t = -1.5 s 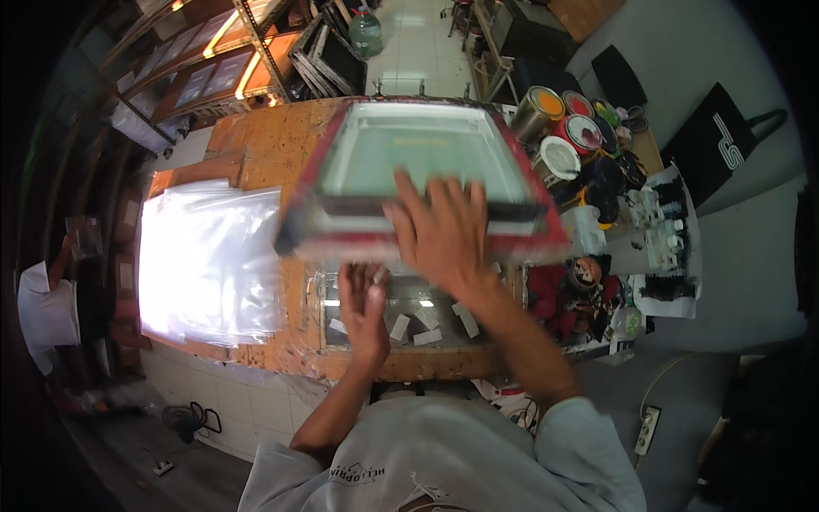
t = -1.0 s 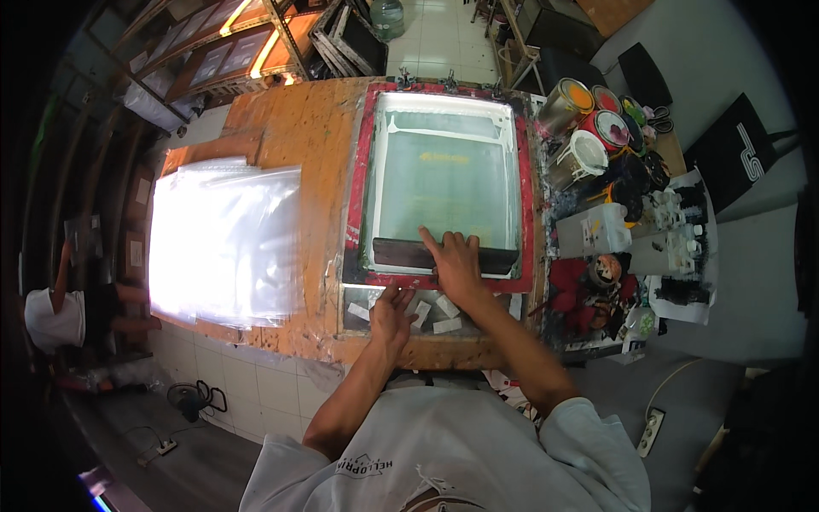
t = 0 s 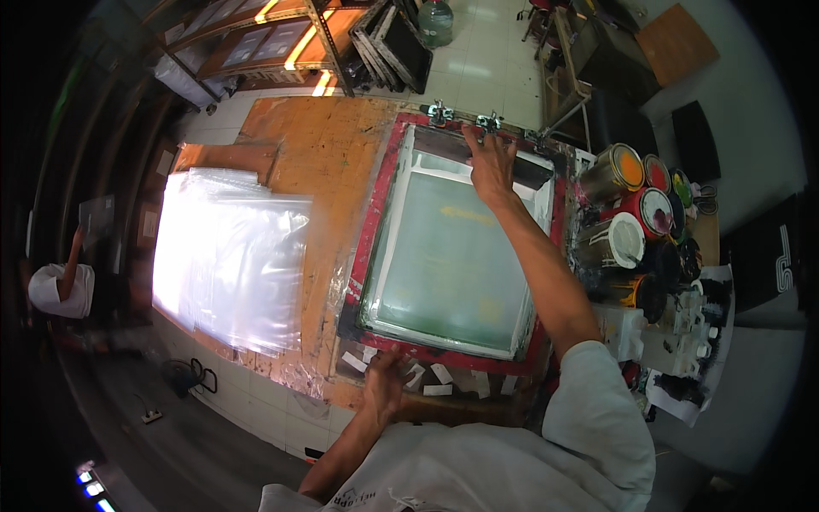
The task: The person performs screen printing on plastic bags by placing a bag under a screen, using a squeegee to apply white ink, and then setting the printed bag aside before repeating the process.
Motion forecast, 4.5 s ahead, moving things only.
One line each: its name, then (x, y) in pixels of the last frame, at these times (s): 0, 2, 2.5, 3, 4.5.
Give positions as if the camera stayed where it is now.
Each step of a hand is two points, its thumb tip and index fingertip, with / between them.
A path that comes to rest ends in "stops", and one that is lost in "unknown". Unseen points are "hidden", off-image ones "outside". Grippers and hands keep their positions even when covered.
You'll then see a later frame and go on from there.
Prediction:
red-framed printing screen: (457, 243) (536, 124) (502, 104) (495, 120) (527, 148)
dark squeegee: (484, 157) hidden outside (499, 22) (556, 84)
clear plastic bag: hidden (413, 232) (185, 205) stops
clear plastic bag: hidden hidden (253, 264) (318, 263) (443, 237)
left hand: (391, 347)/(395, 350) (333, 172)/(331, 170) (230, 279)/(210, 273) (387, 291)/(376, 262) (466, 322)/(457, 286)
right hand: (473, 159)/(464, 127) outside/(542, 3) (576, 7)/(607, 7) (503, 21)/(562, 13) (450, 37)/(501, 45)

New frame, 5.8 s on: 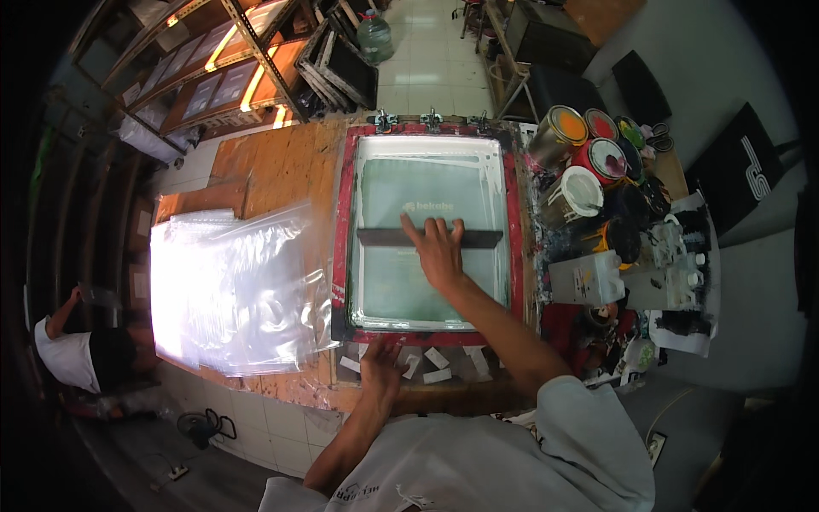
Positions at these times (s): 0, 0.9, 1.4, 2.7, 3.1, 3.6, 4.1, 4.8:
red-framed printing screen: (429, 228) (425, 230) (417, 222) (385, 126) (386, 126) (544, 113) (545, 137) (429, 234)
dark squeegee: (430, 238) (431, 234) (429, 266) (381, 69) (359, 70) (324, 62) (321, 81) (431, 302)
clear plastic bag: hidden hidden hidden hidden (379, 243) (409, 243) (413, 237) hidden
left hand: (376, 337)/(385, 332) (384, 343)/(381, 339) (348, 322)/(351, 296) (191, 282)/(177, 288) (421, 277)/(415, 249) (447, 287)/(435, 258) (446, 309)/(439, 281) (371, 336)/(387, 327)
right hand: (425, 241)/(406, 216) (432, 238)/(403, 213) (387, 271)/(398, 217) (386, 59)/(423, 46) (355, 71)/(406, 59) (352, 31)/(414, 68) (349, 59)/(404, 90) (417, 304)/(403, 273)

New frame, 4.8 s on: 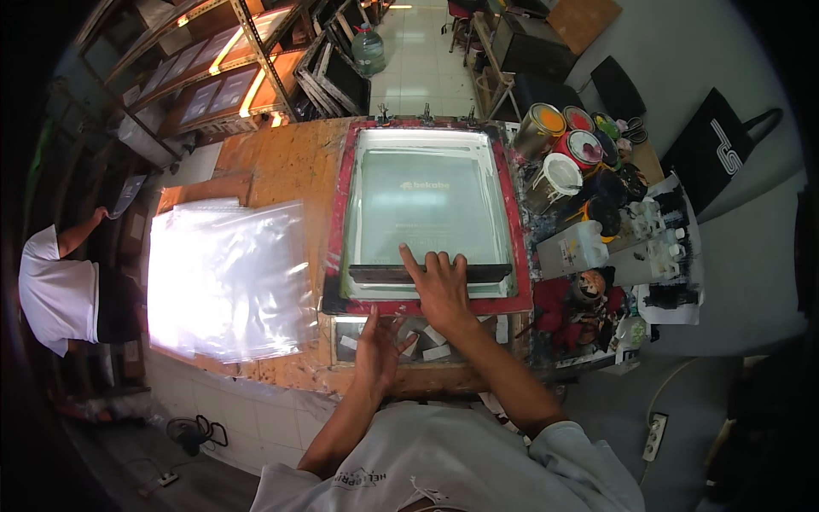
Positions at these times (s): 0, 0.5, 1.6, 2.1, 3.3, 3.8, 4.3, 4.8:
red-framed printing screen: (426, 211) (425, 218) (420, 220) (417, 205) (446, 98) (417, 89) (409, 84) (438, 83)
dark squeegee: (430, 273) (428, 288) (426, 161) (433, 273) hidden (418, 14) (393, 27) hidden
clear plastic bag: hidden hidden hidden hidden (393, 198) (202, 215) stops
clear plastic bag: hidden hidden hidden hidden hidden hidden (369, 231) (417, 221)
left hand: (373, 308)/(386, 305) (377, 312)/(385, 318) (387, 322)/(387, 322) (382, 310)/(380, 304) (378, 157)/(377, 153) (188, 255)/(179, 254) (414, 258)/(404, 231) (445, 268)/(431, 240)
right hand: (416, 276)/(404, 244) (425, 291)/(404, 264) (421, 161)/(404, 141) (428, 278)/(405, 245) outside/(418, 22) (436, 3)/(469, 3) (400, 23)/(447, 10) outside/(419, 19)

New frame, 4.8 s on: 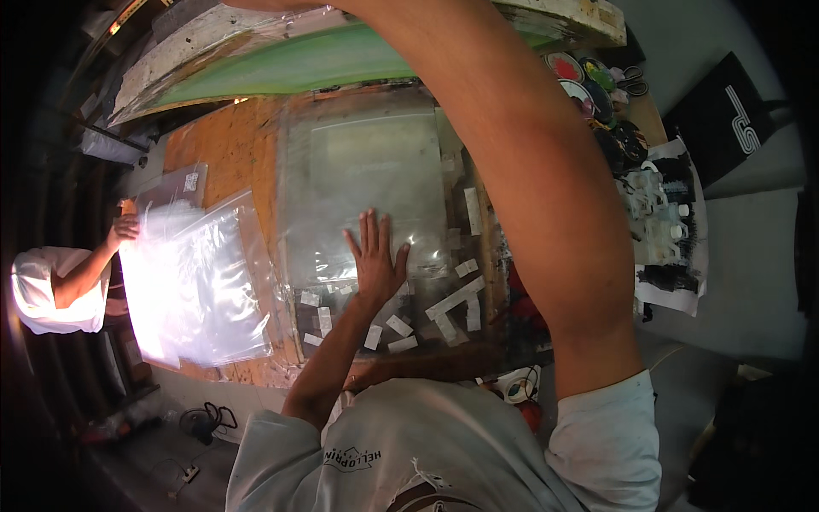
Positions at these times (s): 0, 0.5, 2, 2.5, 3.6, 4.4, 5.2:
red-framed printing screen: (326, 54) (306, 72) (379, 191) (378, 198) hidden (379, 50) hidden
dark squeegee: hidden hidden (383, 217) (379, 132) hidden hidden hidden
clear plastic bag: (374, 195) (376, 203) hidden hidden (385, 205) (348, 199) (337, 216)
left hand: (408, 247)/(389, 217) (406, 273)/(391, 242) (344, 313)/(352, 306) (349, 322)/(353, 317) (319, 129)/(313, 124) (251, 169)/(250, 166) (244, 175)/(242, 171)
right hand: outside outside/(295, 5) (380, 220)/(353, 196) (372, 146)/(352, 112) unknown

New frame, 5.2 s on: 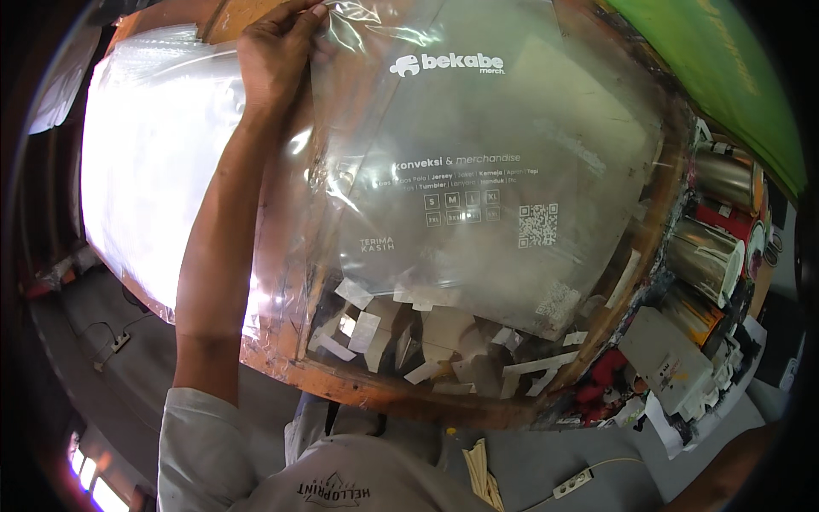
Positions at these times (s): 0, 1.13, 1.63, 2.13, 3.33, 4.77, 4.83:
red-framed printing screen: hidden hidden (714, 58) (756, 83) hidden (607, 240) (573, 196)
dark squeegee: hidden hidden hidden hidden hidden (565, 339) (572, 291)
clear plastic bag: (442, 154) (450, 162) (452, 149) (218, 67) (218, 67) hidden hidden
left hand: (320, 11)/(319, 5) outside (295, 5)/outside (109, 146)/(96, 148) (542, 259)/(561, 208) (394, 384)/(422, 350) (397, 353)/(419, 334)

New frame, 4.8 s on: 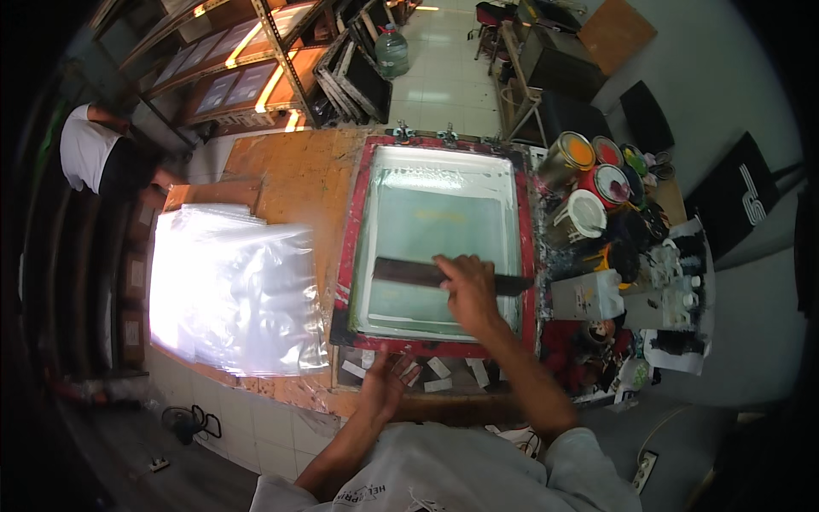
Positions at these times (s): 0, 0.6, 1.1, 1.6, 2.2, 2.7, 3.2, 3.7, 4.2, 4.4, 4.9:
red-framed printing screen: (439, 241) (433, 245) (439, 244) (438, 243) (435, 246) (432, 243) (403, 145) (462, 135) (432, 118) (436, 121) (449, 133)
dark squeegee: (453, 278) (441, 178) (439, 326) (438, 295) (444, 188) (442, 315) (440, 244) (436, 148) (429, 45) (433, 47) hidden
clear plastic bag: hidden hidden hidden hidden hidden hidden (435, 244) (437, 247) (279, 228) stops
clear plastic bag: hidden hidden hidden hidden hidden hidden hidden hidden hidden (272, 306) (413, 250)
left hand: (384, 348)/(397, 342) (392, 355)/(398, 350) (391, 346)/(399, 339) (387, 347)/(396, 339) (386, 354)/(397, 347) (388, 349)/(387, 339) (387, 175)/(390, 170) (401, 177)/(399, 170) (213, 245)/(204, 245) (240, 290)/(217, 282) (461, 283)/(453, 251)
right hand: (449, 280)/(436, 256) (437, 182)/(420, 162) (435, 328)/(418, 300) (432, 297)/(415, 272) (435, 201)/(424, 167) (424, 320)/(416, 282) (408, 82)/(457, 113) (429, 28)/(467, 47) (431, 38)/(470, 35) (446, 41)/(484, 42) (422, 49)/(469, 87)

